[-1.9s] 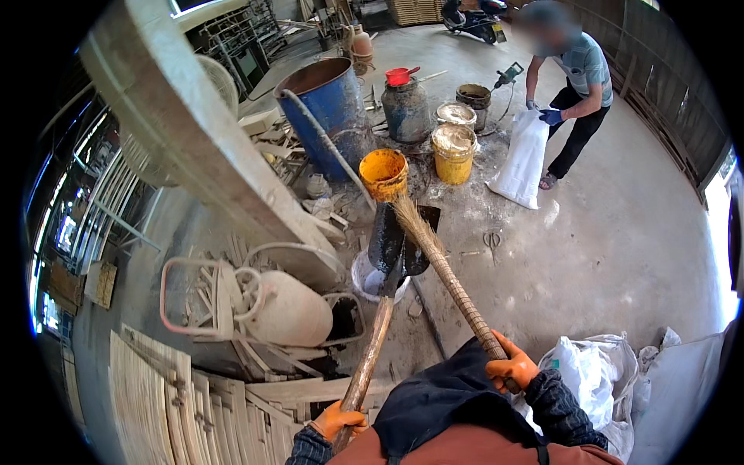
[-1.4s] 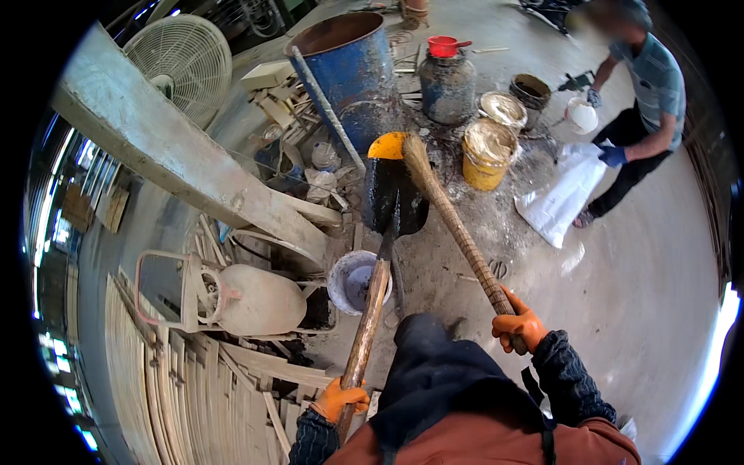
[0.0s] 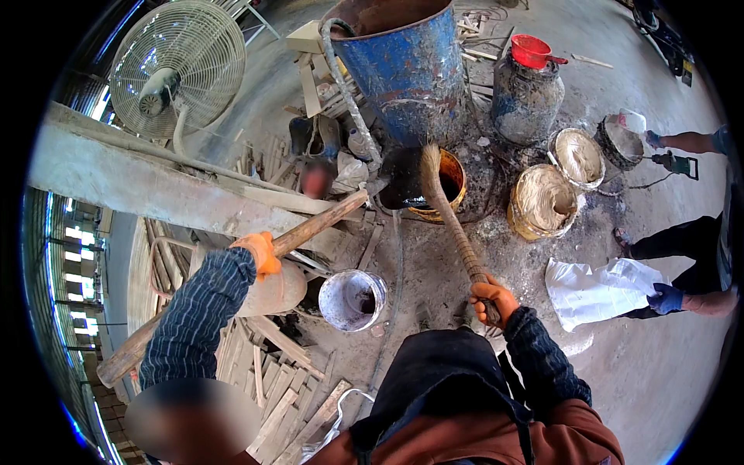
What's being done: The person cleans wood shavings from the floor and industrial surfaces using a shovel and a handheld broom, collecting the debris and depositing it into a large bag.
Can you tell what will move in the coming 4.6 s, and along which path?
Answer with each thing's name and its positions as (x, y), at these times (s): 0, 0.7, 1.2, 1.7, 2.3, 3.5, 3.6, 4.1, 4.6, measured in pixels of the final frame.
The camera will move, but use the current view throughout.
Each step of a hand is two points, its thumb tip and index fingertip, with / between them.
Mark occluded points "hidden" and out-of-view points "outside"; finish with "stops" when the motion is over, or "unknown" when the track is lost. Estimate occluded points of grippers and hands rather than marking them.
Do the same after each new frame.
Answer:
black shovel with wooden handle: (325, 219) (331, 234) (333, 230) (335, 227) (361, 279) (380, 358) (397, 365) (504, 405) (616, 402)
handheld straw broom: (456, 229) (439, 240) (453, 239) (456, 232) (462, 224) (463, 372) (474, 391) (545, 443) (615, 450)
left hand: (273, 267)/(264, 250) (280, 289)/(268, 268) (278, 285)/(268, 266) (281, 291)/(272, 277) (328, 363)/(322, 356) (311, 421)/(315, 413) (319, 413)/(318, 405) (427, 424)/(425, 412) (578, 423)/(571, 412)
right hand: (478, 288)/(477, 273) (462, 290)/(461, 287) (476, 287)/(476, 275) (475, 280)/(478, 264) (489, 277)/(489, 253) (458, 432)/(477, 408) (459, 444)/(477, 423) outside/(524, 463) outside

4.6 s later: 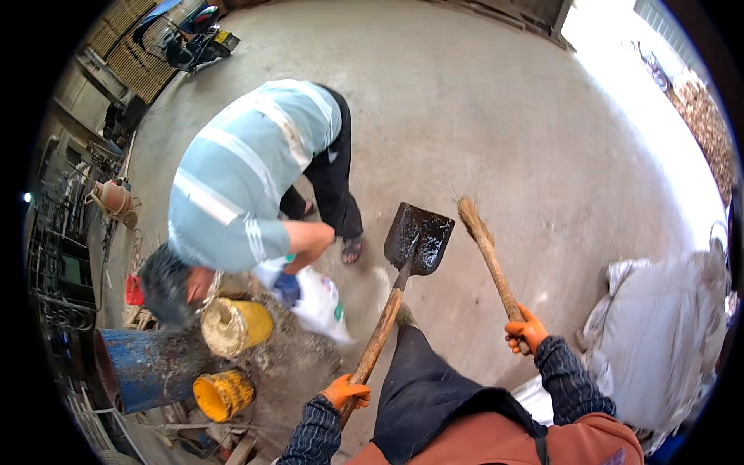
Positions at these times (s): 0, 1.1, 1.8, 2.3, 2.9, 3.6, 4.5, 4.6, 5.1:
black shovel with wooden handle: (394, 300) (349, 103) (268, 106) (216, 138) (175, 172) (127, 227) (105, 273) (102, 276) (94, 303)
handheld straw broom: (494, 269) (436, 61) (311, 54) (250, 73) (161, 151) (111, 208) (89, 255) (87, 258) (89, 279)
left hand: (369, 388)/(364, 384) (382, 130)/(384, 137) (308, 92)/(314, 98) (245, 116)/(253, 121) (187, 147)/(196, 151) (136, 196)/(139, 198) (108, 250)/(109, 250) (104, 251)/(106, 252) (92, 283)/(94, 284)
right hand: (510, 330)/(518, 306) (456, 72)/(459, 76) (333, 46)/(334, 48) (264, 68)/(267, 69) (179, 128)/(181, 129) (117, 183)/(119, 190) (92, 239)/(94, 243) (89, 244)/(91, 247) (89, 271)/(91, 272)

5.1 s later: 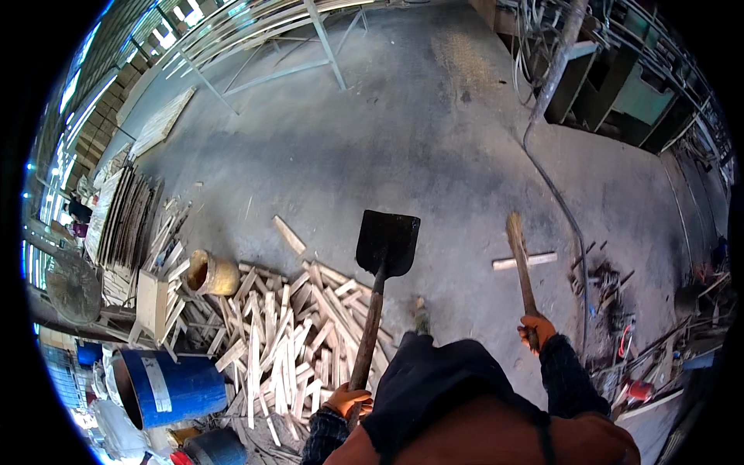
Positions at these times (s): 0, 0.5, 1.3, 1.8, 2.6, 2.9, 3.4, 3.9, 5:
black shovel with wooden handle: (377, 298) (382, 171) (390, 59) (408, 37) (419, 23) (418, 24) (417, 23) (418, 22) (419, 7)
handheld straw broom: (523, 274) (524, 174) (489, 83) (490, 76) (469, 44) (459, 47) (464, 34) (450, 30) (450, 23)
left hand: (369, 396)/(367, 393) (363, 251)/(367, 246) (370, 70)/(368, 75) (393, 33)/(390, 40) (404, 13)/(399, 18) (402, 11)/(398, 18) (401, 12)/(398, 15) (401, 11)/(399, 14) outside/(401, 1)
right hand: (525, 318)/(524, 313) (524, 201)/(526, 202) (485, 89)/(482, 90) (483, 78)/(482, 77) (461, 44)/(460, 45) (450, 48)/(450, 47) (448, 32)/(453, 36) (440, 28)/(444, 33) (440, 23)/(440, 23)

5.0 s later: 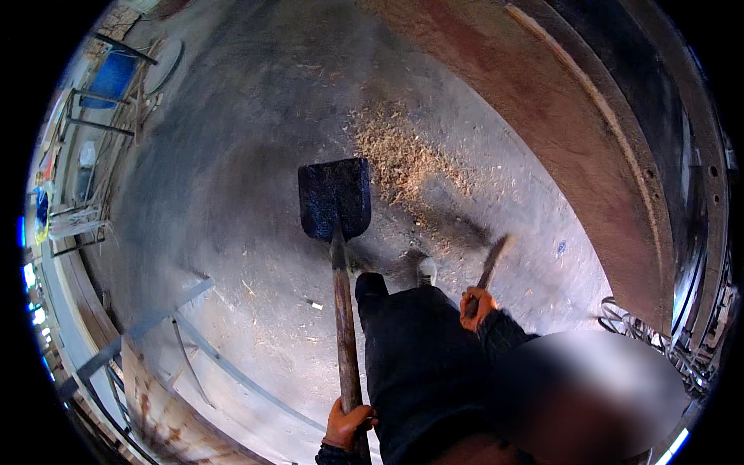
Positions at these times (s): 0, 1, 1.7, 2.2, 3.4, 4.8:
black shovel with wooden handle: (342, 285) (290, 214) (212, 200) (153, 146) (175, 59) (210, 94)
handheld straw broom: (489, 269) (504, 190) (378, 122) (293, 57) (282, 89) (317, 113)
left hand: (367, 407)/(361, 403) (286, 337)/(286, 339) (204, 303)/(219, 302) (132, 213)/(145, 223) (102, 107)/(102, 116) (126, 115)/(134, 116)
right hand: (466, 289)/(469, 293) (482, 203)/(486, 210) (408, 138)/(402, 151) (301, 74)/(314, 96) (242, 117)/(261, 129) (278, 171)/(307, 174)

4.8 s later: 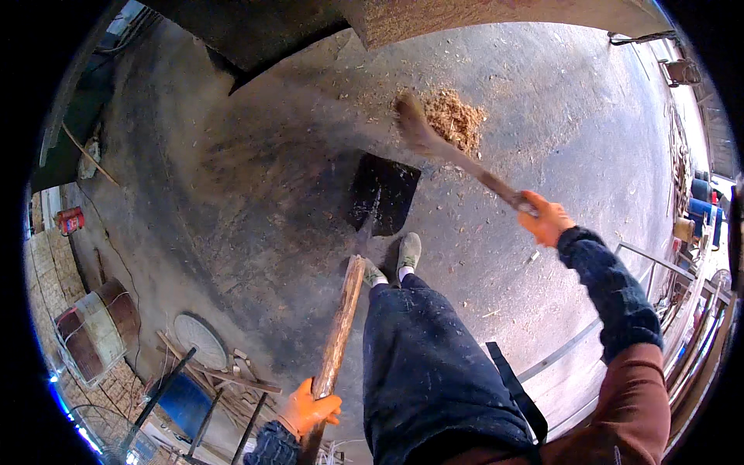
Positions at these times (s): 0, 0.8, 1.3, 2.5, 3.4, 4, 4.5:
black shovel with wooden handle: (352, 277) (355, 267) (372, 242) (352, 213) (381, 249) (321, 232) (309, 221)
handheld straw broom: (463, 160) (465, 162) (464, 143) (533, 139) (482, 128) (507, 219) (436, 232)
left hand: (336, 399)/(329, 389) (323, 381)/(311, 366) (333, 362)/(321, 351) (279, 321)/(261, 297) (349, 357)/(334, 346) (242, 323)/(235, 302) (222, 300)/(216, 285)
right hand: (523, 216)/(524, 194) (495, 212)/(494, 213) (488, 184)/(486, 193) (538, 200)/(543, 179) (493, 191)/(498, 167) (507, 298)/(517, 271) (449, 326)/(464, 293)

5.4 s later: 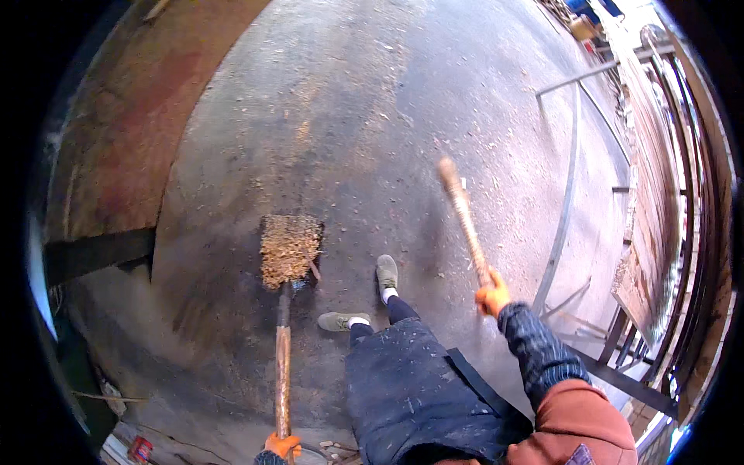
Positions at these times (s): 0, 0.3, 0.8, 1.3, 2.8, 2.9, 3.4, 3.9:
black shovel with wooden handle: (284, 331) (280, 329) (285, 332) (290, 332) (300, 365) (296, 374) (263, 365) (259, 376)
handheld straw broom: (466, 222) (474, 215) (372, 220) (323, 237) (216, 325) (220, 317) (339, 271) (442, 301)
left hand: (297, 437)/(297, 438) (288, 438)/(283, 437) (297, 437)/(289, 434) (311, 430)/(305, 428) (335, 411)/(336, 409) (333, 424)/(336, 421) (316, 439)/(315, 435) (308, 460)/(311, 452)
right hand: (478, 295)/(490, 268) (467, 260)/(478, 242) (432, 294)/(428, 261) (367, 286)/(360, 258) (257, 322)/(245, 299) (272, 325)/(257, 296) (380, 313)/(385, 312) (436, 321)/(436, 330)

